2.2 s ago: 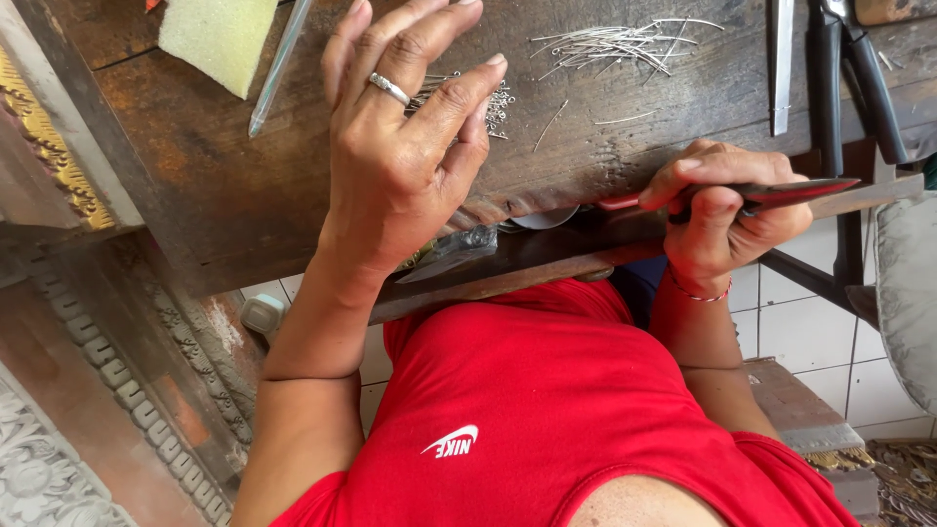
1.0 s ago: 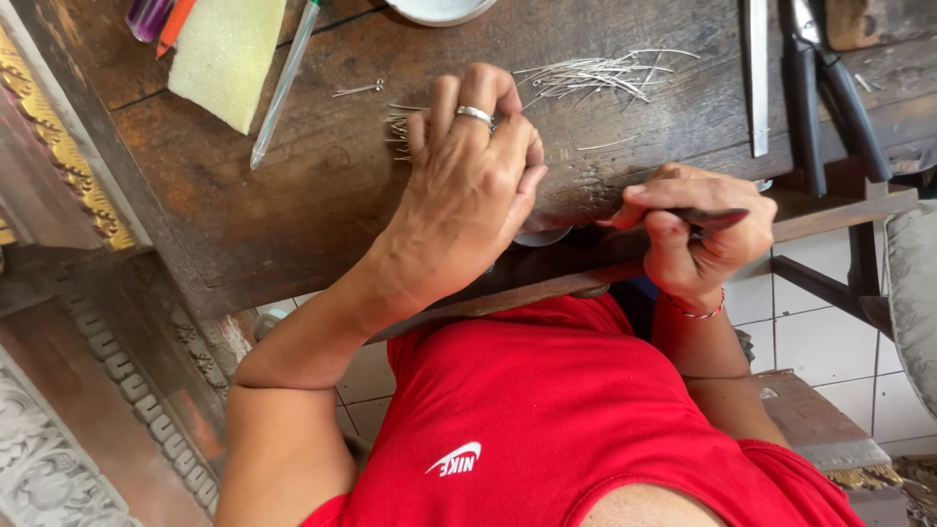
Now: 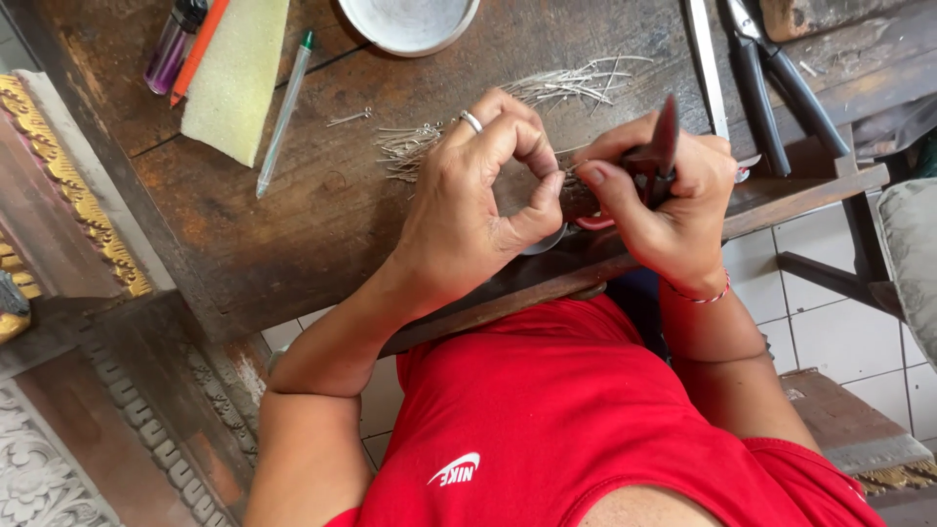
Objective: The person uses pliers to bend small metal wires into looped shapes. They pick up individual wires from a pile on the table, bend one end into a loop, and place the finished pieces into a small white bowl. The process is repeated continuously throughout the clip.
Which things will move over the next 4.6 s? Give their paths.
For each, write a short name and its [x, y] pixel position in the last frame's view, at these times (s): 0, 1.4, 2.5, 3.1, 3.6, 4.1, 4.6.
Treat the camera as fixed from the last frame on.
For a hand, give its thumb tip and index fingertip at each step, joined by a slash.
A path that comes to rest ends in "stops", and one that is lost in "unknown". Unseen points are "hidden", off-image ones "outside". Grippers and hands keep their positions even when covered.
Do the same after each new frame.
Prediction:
red-handled pliers: [657, 164] [634, 176] [579, 163] [681, 137] [614, 170] [615, 166] [601, 168]
thin silver wire: [564, 173] [477, 110] [496, 130] hidden hidden [525, 139] [521, 136]
left hand: [555, 180]/[542, 178] [458, 114]/[450, 123] [481, 133]/[481, 140] [441, 125]/[428, 137] [510, 147]/[530, 138] [517, 150]/[509, 161] [508, 149]/[508, 164]
right hand: [586, 156]/[591, 169] [578, 168]/[567, 169] [579, 137]/[555, 96] [649, 118]/[624, 92] [588, 168]/[566, 141] [584, 161]/[567, 122] [575, 158]/[562, 123]

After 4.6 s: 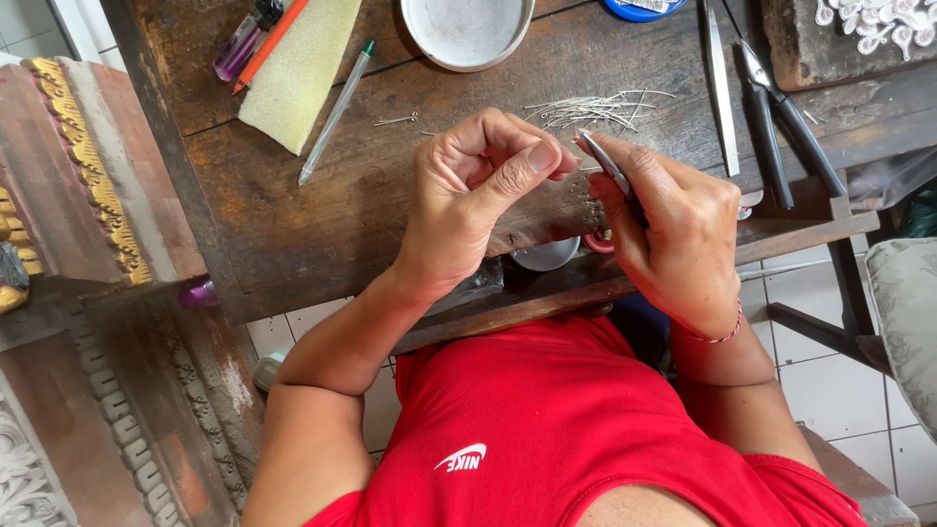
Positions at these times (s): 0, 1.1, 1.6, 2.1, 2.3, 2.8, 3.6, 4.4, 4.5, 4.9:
red-handled pliers: [622, 183] [617, 225] [608, 225] [598, 219] [595, 215] [617, 241] [610, 256] stops
thin silver wire: [561, 142] [556, 184] [552, 186] [547, 174] [545, 165] [480, 104] [485, 100] [451, 123] [455, 124] [488, 126]
left hand: [548, 152]/[545, 167] [562, 181]/[549, 193] [558, 183]/[545, 200] [551, 169]/[534, 188] [549, 161]/[529, 176] [477, 116]/[473, 125] [485, 107]/[483, 116] [485, 112]/[469, 128] [487, 116]/[475, 130] [494, 125]/[478, 141]
right hand: [599, 173]/[591, 140] [581, 239]/[574, 252] [575, 241]/[554, 234] [563, 232]/[543, 232] [559, 228]/[537, 227] [577, 246]/[563, 243] [569, 252]/[557, 246] stops

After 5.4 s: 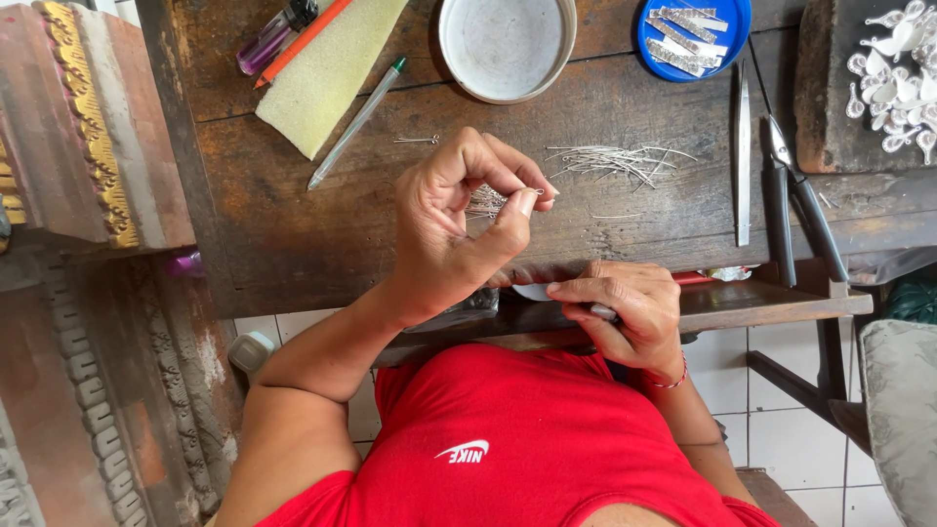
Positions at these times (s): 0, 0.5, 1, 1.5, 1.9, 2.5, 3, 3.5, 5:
red-handled pliers: [605, 312] [603, 313] [607, 313] [604, 309] [595, 316] [569, 331] [599, 325] [633, 231] [642, 229]
thin silver wire: [526, 193] [496, 177] [467, 160] [466, 187] hidden hidden hidden hidden hidden
left hand: [530, 196]/[510, 200] [532, 195]/[515, 202] [467, 166]/[456, 169] [468, 185]/[463, 183] [505, 193]/[494, 172] [620, 232]/[618, 210] [594, 170]/[584, 173] [584, 216]/[567, 211] [621, 232]/[610, 208]
right hand: [564, 302]/[554, 293] [566, 305]/[553, 291] [567, 305]/[556, 295] [565, 301]/[554, 291] [558, 302]/[546, 295] [562, 317]/[532, 300] [564, 327]/[546, 305] [617, 214]/[607, 176] [632, 219]/[622, 198]

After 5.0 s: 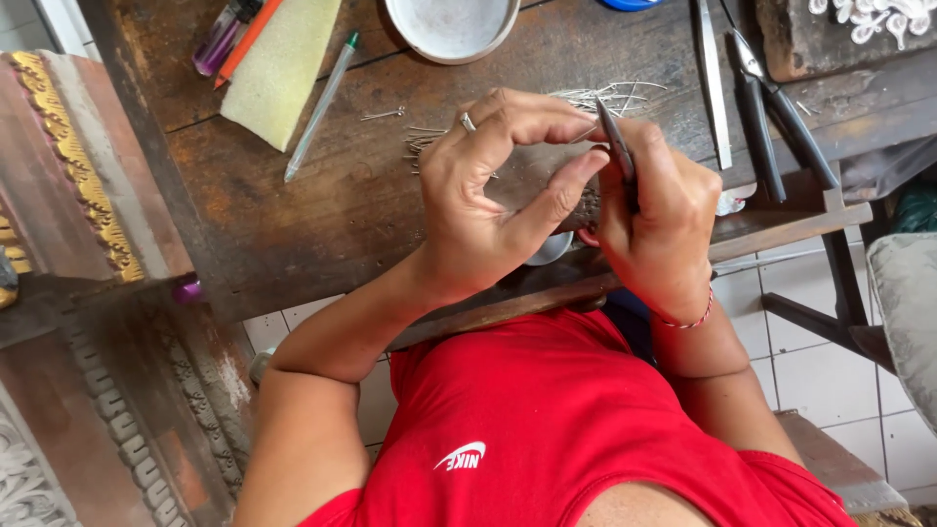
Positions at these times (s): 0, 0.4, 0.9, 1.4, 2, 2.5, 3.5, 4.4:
red-handled pliers: [625, 161] [624, 167] [594, 213] [596, 209] [588, 199] [597, 201] [597, 208] [614, 201]
thin silver wire: [583, 133] [567, 136] [524, 169] [530, 160] [549, 157] [523, 163] [547, 166] [554, 159]
left hand: [598, 156]/[583, 133] [561, 149]/[565, 142] [552, 176]/[546, 175] [550, 167]/[545, 166] [547, 167]/[543, 165] [542, 161]/[545, 159] [550, 172]/[546, 170] [551, 162]/[554, 165]
right hand: [614, 152]/[600, 133] [595, 156]/[588, 124] [574, 239]/[545, 247] [572, 234]/[571, 258] [569, 186]/[574, 166] [562, 214]/[550, 164] [571, 205]/[592, 220] [580, 208]/[572, 213]

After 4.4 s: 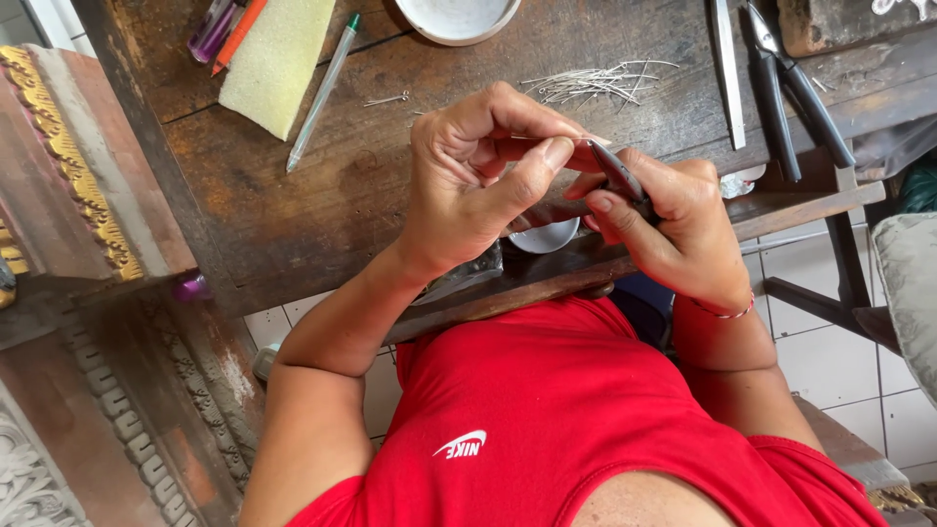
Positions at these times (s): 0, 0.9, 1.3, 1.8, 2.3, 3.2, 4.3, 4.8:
red-handled pliers: [625, 183] [623, 178] [615, 173] [616, 177] [617, 193] [598, 190] [593, 170] [595, 175]
thin silver wire: [565, 141] [564, 136] [536, 145] [534, 135] [535, 149] [527, 150] [516, 127] [519, 131]
left hand: [565, 142]/[568, 145] [563, 148]/[565, 143] [560, 143]/[554, 142] [555, 134]/[556, 143] [562, 151]/[559, 162] [542, 143]/[535, 152] [536, 119]/[536, 138] [549, 125]/[542, 138]
right hand: [591, 191]/[582, 196] [598, 175]/[585, 157] [603, 161]/[602, 147] [591, 180]/[593, 180] [583, 203]/[568, 197] [566, 189]/[558, 147] [561, 176]/[541, 157] [565, 179]/[556, 146]

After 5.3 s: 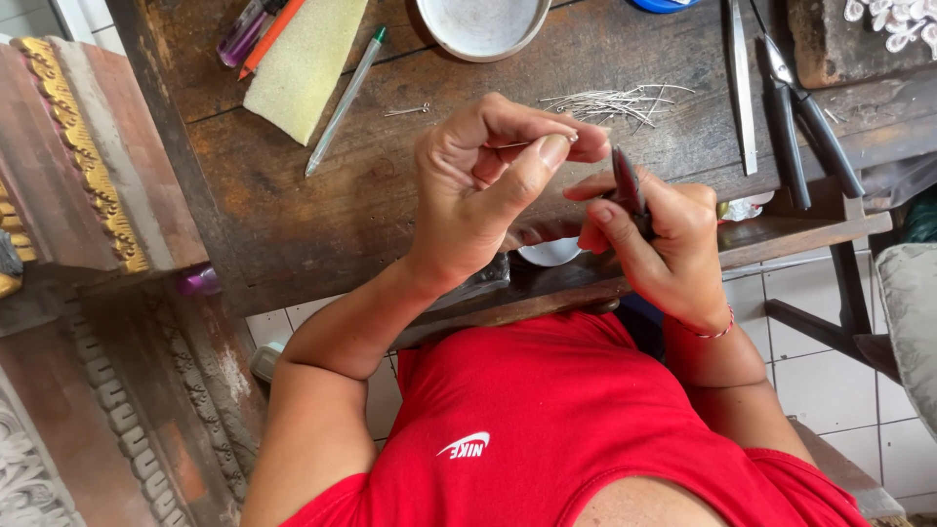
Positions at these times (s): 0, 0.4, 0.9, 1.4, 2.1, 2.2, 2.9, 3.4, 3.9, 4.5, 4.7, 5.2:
red-handled pliers: [631, 198] [617, 213] [622, 197] [605, 185] [678, 173] [676, 179] [685, 189] stops
thin silver wire: [533, 142] [554, 159] [579, 157] [547, 173] [428, 130] [446, 150] hidden hidden hidden hidden hidden hidden
left hand: [559, 143]/[564, 144] [575, 166]/[574, 175] [583, 167]/[584, 163] [558, 171]/[560, 171] [429, 135]/[437, 139] [444, 150]/[450, 152] [510, 213]/[471, 142] [456, 156]/[421, 94] [427, 139]/[412, 96] [393, 156]/[400, 86] [388, 158]/[434, 116] [398, 154]/[435, 140]
right hand: [597, 200]/[573, 195] [585, 234]/[559, 240] [594, 198]/[578, 186] [589, 183]/[592, 177] [641, 172]/[622, 176] [638, 174]/[622, 177] [644, 178]/[628, 182] stops

